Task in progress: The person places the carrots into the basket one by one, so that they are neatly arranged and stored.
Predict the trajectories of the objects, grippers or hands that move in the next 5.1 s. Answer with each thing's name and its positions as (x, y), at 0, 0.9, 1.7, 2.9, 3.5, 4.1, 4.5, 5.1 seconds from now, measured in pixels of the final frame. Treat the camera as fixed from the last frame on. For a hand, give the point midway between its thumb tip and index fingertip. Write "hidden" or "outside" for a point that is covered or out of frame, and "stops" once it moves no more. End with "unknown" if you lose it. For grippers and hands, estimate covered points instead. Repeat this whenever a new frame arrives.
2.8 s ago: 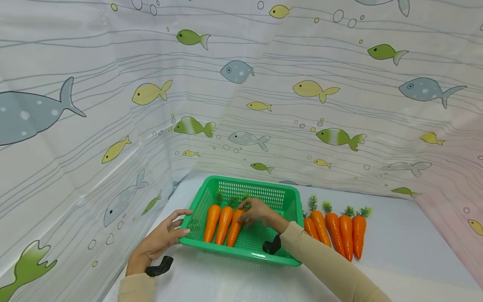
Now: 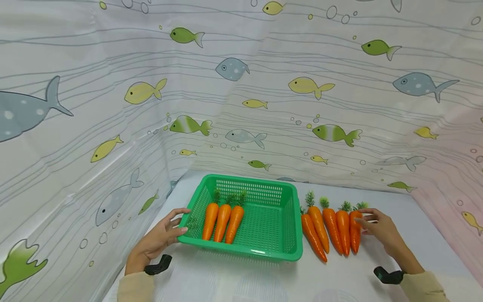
orange toy carrot: (355, 232) (355, 229) (358, 233) (355, 218) (342, 217) (329, 216) (321, 214) (306, 210)
right hand: (355, 216) (353, 216) (354, 218) (352, 202) (339, 200) (326, 199) (317, 196) (302, 193)

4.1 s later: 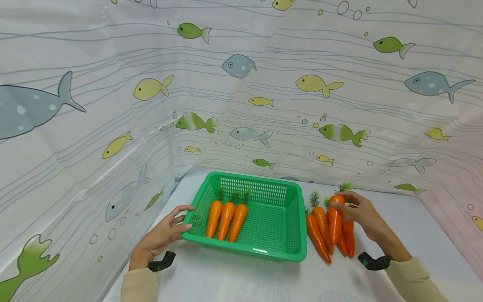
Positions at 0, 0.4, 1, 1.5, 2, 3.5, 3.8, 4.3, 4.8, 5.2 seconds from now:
orange toy carrot: (335, 218) (327, 216) (312, 211) (300, 211) (287, 211) (256, 211) (254, 215) (253, 223) stops
right hand: (331, 200) (323, 197) (308, 193) (294, 194) (281, 194) (250, 197) (247, 201) (247, 212) (249, 206) (260, 192)

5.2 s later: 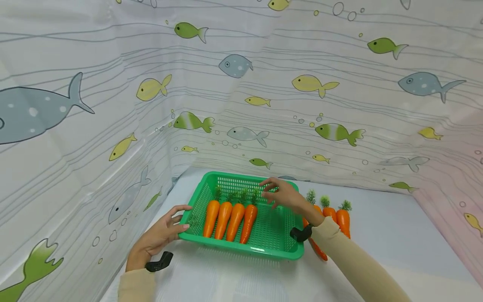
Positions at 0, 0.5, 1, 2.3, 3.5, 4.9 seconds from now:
orange toy carrot: (344, 225) (344, 225) (344, 225) (344, 225) (345, 227) (323, 214)
right hand: (257, 191) (284, 185) (316, 191) (341, 215) (339, 211) (317, 196)

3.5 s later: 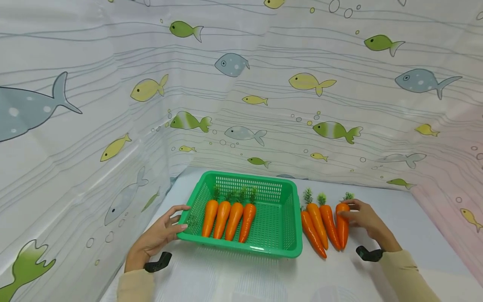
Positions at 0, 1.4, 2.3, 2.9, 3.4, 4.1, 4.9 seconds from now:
orange toy carrot: (343, 225) (321, 212) (301, 206) (282, 209) (268, 210) (260, 219) (261, 223)
right hand: (338, 209) (315, 194) (296, 188) (275, 192) (262, 194) (255, 203) (255, 207)

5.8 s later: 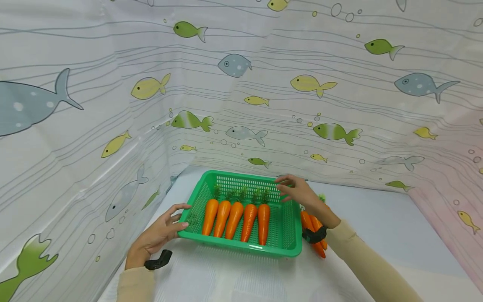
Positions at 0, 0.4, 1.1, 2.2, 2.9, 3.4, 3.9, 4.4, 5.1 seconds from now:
orange toy carrot: (328, 220) (328, 220) (328, 220) (328, 220) (332, 221) (333, 220) (338, 212) (335, 205) (326, 196)
right hand: (273, 185) (290, 184) (314, 195) (321, 211) (319, 212) (323, 212) (327, 204) (325, 196) (315, 187)

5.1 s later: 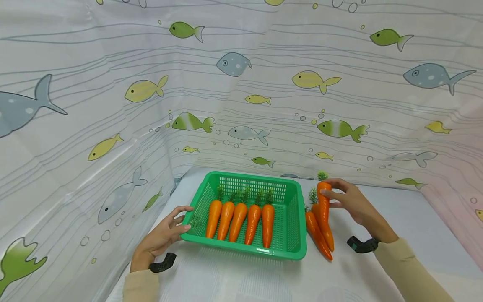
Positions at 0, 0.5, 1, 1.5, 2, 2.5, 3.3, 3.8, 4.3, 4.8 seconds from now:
orange toy carrot: (324, 205) (310, 201) (296, 201) (278, 203) (260, 204) (240, 207) (218, 214) (211, 215) (209, 215) (206, 216)
right hand: (320, 187) (306, 183) (291, 184) (273, 185) (256, 187) (235, 192) (217, 198) (209, 200) (207, 200) (210, 195)

